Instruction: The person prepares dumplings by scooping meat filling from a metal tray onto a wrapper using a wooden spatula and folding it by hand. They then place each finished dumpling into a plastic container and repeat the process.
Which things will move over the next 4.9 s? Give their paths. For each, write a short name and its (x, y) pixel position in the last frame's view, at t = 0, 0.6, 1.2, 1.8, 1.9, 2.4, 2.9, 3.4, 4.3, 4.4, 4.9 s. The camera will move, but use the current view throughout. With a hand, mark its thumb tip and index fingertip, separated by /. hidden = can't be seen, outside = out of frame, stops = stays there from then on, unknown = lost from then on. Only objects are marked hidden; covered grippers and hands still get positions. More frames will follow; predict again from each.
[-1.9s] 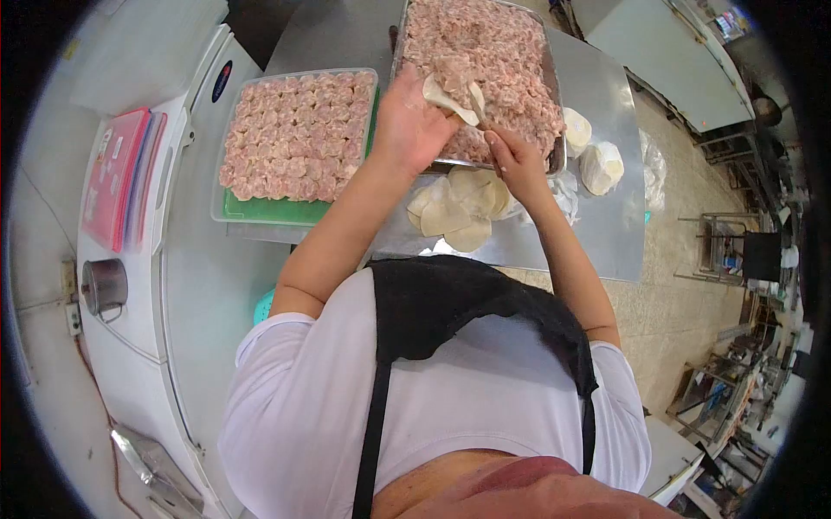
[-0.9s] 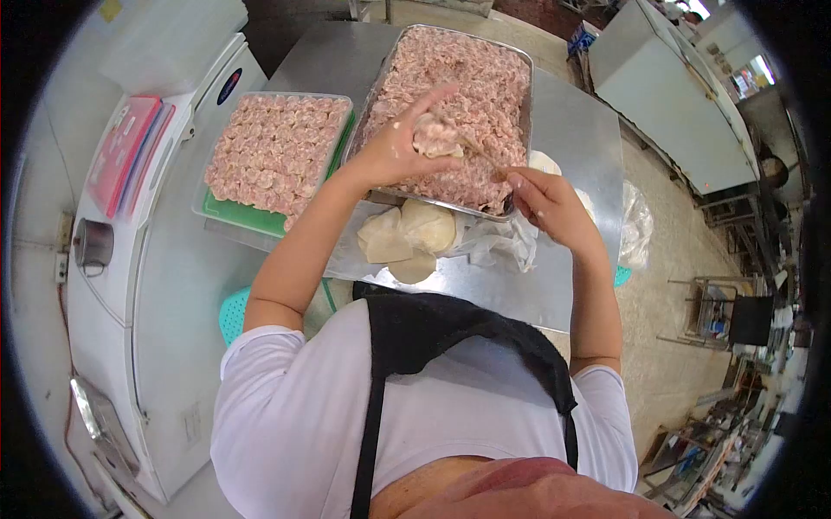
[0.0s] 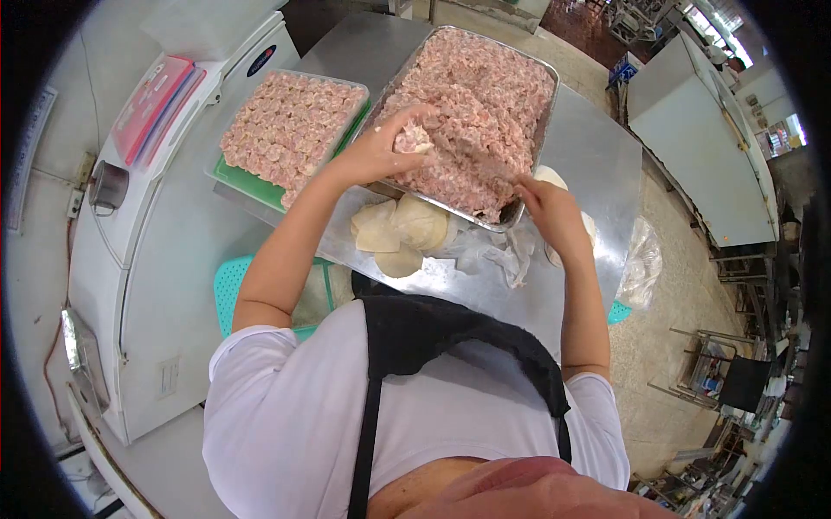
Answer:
wooden spatula: (499, 173) (453, 164) (393, 179) (383, 183) (383, 184) (491, 196) (506, 208) (505, 212) (438, 146) (440, 143) (428, 138)
dumpling wrapper with meat filling: (413, 139) (401, 150) (219, 157) stops
dumpling wrapper with meat filling: hidden hidden hidden hidden hidden hidden hidden (406, 217) (410, 154) (412, 149) (392, 154)
left hand: (432, 158)/(427, 131) (407, 168)/(408, 134) (223, 164)/(215, 141) (221, 158)/(223, 134) (214, 165)/(216, 141) (218, 162)/(219, 136) (407, 234)/(413, 219) (407, 215)/(407, 212) (395, 148)/(408, 151) (395, 153)/(410, 150) (386, 141)/(395, 142)
right hand: (523, 190)/(521, 181) (487, 192)/(488, 171) (397, 209)/(406, 198) (384, 228)/(390, 216) (383, 227)/(389, 214) (502, 195)/(519, 204) (516, 220)/(519, 221) (499, 222)/(514, 229) (419, 163)/(420, 175) (417, 157)/(418, 168) (409, 154)/(409, 158)

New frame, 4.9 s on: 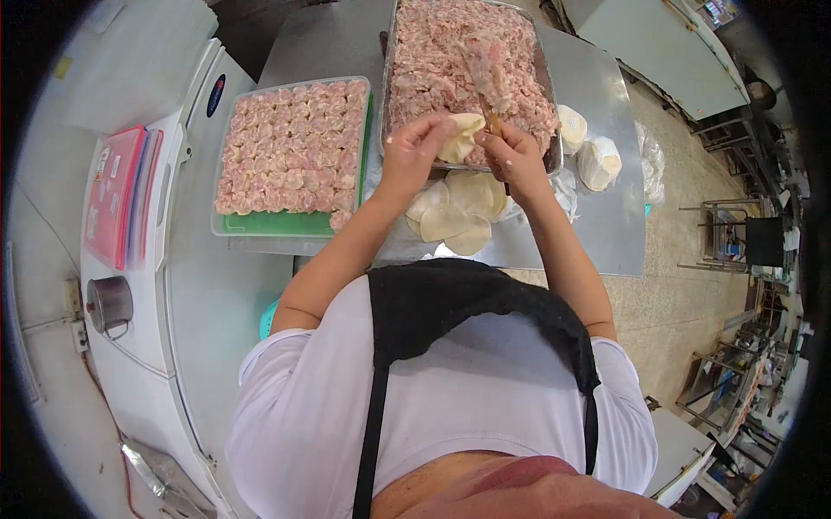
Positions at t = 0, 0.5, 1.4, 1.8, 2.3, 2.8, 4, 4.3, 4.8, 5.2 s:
wooden spatula: (491, 112) (504, 100) (564, 105) (557, 118) (530, 112) (542, 128) (445, 141) (546, 118) (522, 105) (543, 86)
dumpling wrapper with meat filling: (458, 136) (453, 97) (480, 79) (503, 98) (482, 105) (502, 117) (372, 135) (348, 74) (459, 72) (484, 83)
left hand: (451, 126)/(454, 123) (439, 72)/(452, 67) (446, 55)/(472, 52) (533, 117)/(530, 79) (517, 120)/(499, 93) (524, 134)/(518, 104) (392, 153)/(379, 115) (355, 93)/(348, 45) (476, 90)/(470, 75) (480, 92)/(478, 77)
right hand: (478, 132)/(475, 136) (507, 116)/(492, 114) (590, 115)/(572, 112) (592, 140)/(577, 129) (559, 131)/(551, 113) (574, 139)/(560, 125) (494, 160)/(484, 134) (565, 150)/(559, 116) (550, 129)/(531, 103) (589, 104)/(556, 82)

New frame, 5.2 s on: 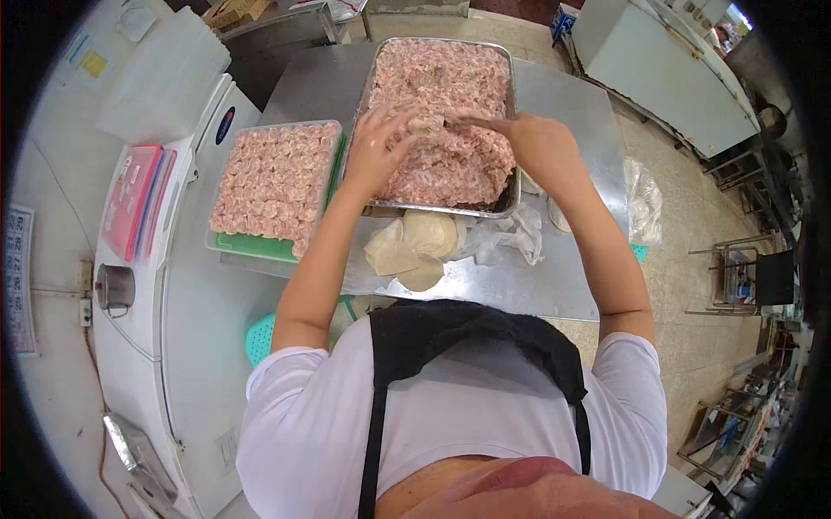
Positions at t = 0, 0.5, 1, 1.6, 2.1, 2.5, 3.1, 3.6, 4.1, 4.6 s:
wooden spatula: (473, 122) (485, 122) (485, 132) (477, 126) (407, 135) (420, 162) (411, 191) (382, 173) (429, 152) (451, 151)
dumpling wrapper with meat filling: hidden hidden (412, 224) (358, 198) (359, 237) (354, 227) (358, 225) (337, 221) (384, 165) (416, 146)
left hand: (414, 134)/(414, 120) (437, 247)/(439, 230) (412, 218)/(413, 212) (341, 179)/(350, 169) (352, 225)/(362, 221) (346, 213)/(355, 205) (347, 212)/(354, 201) (325, 212)/(329, 199) (365, 149)/(380, 137) (374, 112)/(415, 111)
right hand: (523, 135)/(488, 116) (517, 116)/(500, 109) (513, 131)/(511, 126) (486, 125)/(497, 128) (442, 123)/(451, 124) (425, 163)/(435, 160) (411, 184)/(423, 183) (391, 177)/(396, 176) (445, 154)/(443, 163) (481, 165)/(479, 152)

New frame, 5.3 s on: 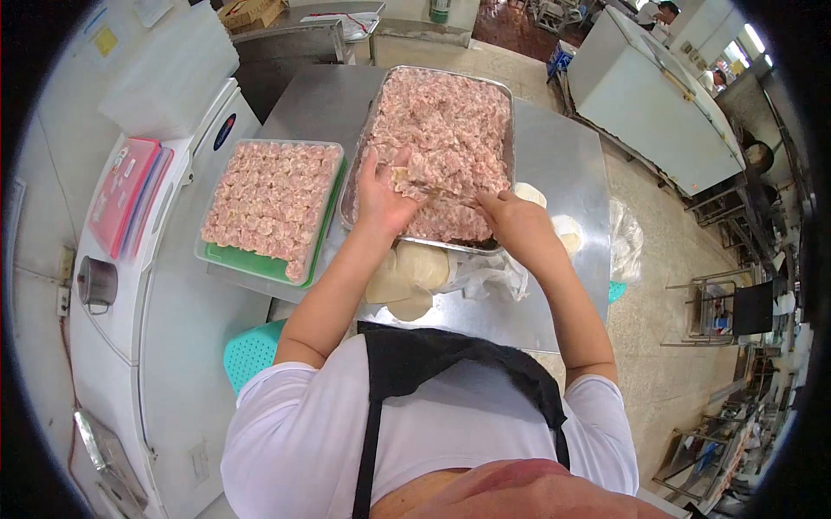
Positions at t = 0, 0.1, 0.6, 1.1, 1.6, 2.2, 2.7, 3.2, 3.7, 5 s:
wooden spatula: (454, 197) (446, 184) (429, 188) (445, 169) (480, 202) (498, 183) (466, 191) (432, 208) (276, 253) (397, 274)
dumpling wrapper with meat filling: (409, 179) (406, 178) (383, 178) (386, 158) (440, 192) (422, 185) (420, 179) (385, 202) (261, 235) (279, 266)
left hand: (374, 143)/(413, 145) (371, 142)/(405, 147) (340, 143)/(388, 144) (364, 139)/(385, 134) (450, 209)/(457, 181) (440, 195)/(430, 166) (453, 199)/(436, 166) (397, 225)/(399, 182) (278, 260)/(276, 233) (274, 269)/(277, 227)
right hand: (485, 208)/(484, 197) (477, 200)/(476, 182) (459, 209)/(454, 197) (476, 187)/(474, 179) (499, 214)/(494, 206) (523, 198)/(517, 187) (496, 206)/(492, 189) (472, 224)/(470, 203) (306, 266)/(308, 244) (402, 299)/(403, 287)

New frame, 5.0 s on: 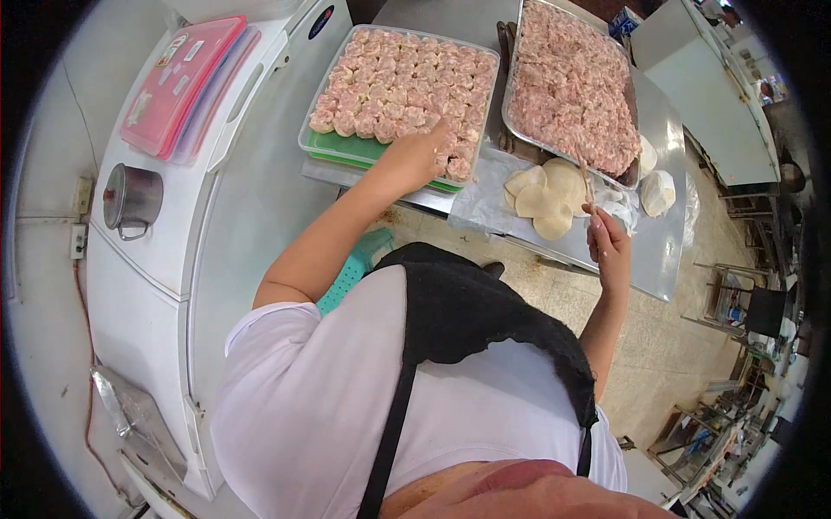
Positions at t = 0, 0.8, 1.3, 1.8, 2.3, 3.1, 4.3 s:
wooden spatula: (588, 189) (519, 166) (580, 149) (636, 161) (642, 143) (585, 156) (600, 165)
dumpling wrapper with meat filling: hidden hidden hidden hidden hidden (563, 178) (549, 110)
left hand: (440, 164)/(447, 117) (416, 158)/(431, 131) (498, 186)/(498, 182) (577, 108)/(583, 101) (579, 181)/(577, 171) (559, 157)/(562, 155) (530, 80)/(545, 82)
right hand: (596, 213)/(587, 203) (554, 186)/(549, 203) (611, 169)/(600, 180) (655, 182)/(644, 190) (661, 152)/(660, 154) (600, 155)/(601, 163) (612, 166)/(618, 172)

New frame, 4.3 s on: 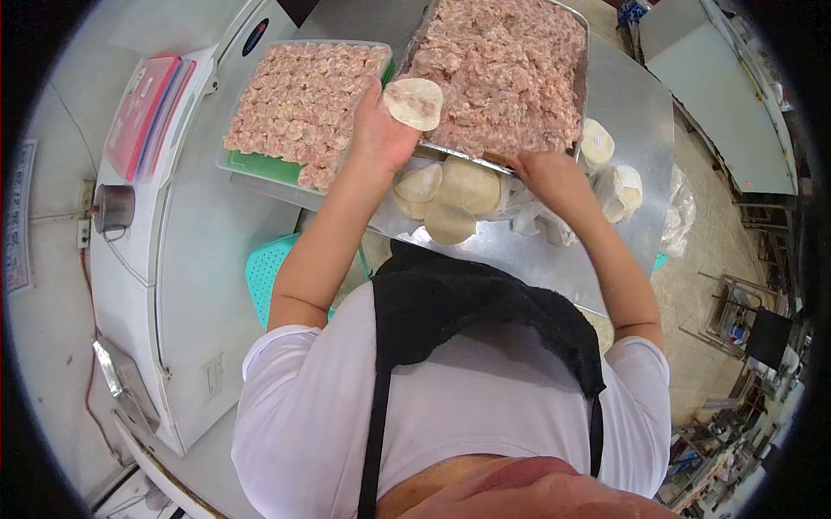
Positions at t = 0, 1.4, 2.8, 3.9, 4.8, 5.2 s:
wooden spatula: (499, 160) (450, 137) (524, 152) (435, 117) (490, 116) (514, 113)
dumpling wrapper with meat filling: (413, 103) (364, 81) (381, 63) (314, 104) (447, 89) (460, 87)
left hand: (377, 75)/(410, 71) (349, 68)/(351, 53) (337, 53)/(367, 32) (278, 92)/(308, 75) (401, 48)/(440, 46) (431, 45)/(464, 49)
right hand: (513, 160)/(531, 167) (457, 137)/(467, 142) (524, 147)/(535, 147) (456, 120)/(462, 120) (506, 125)/(504, 114) (553, 135)/(550, 116)

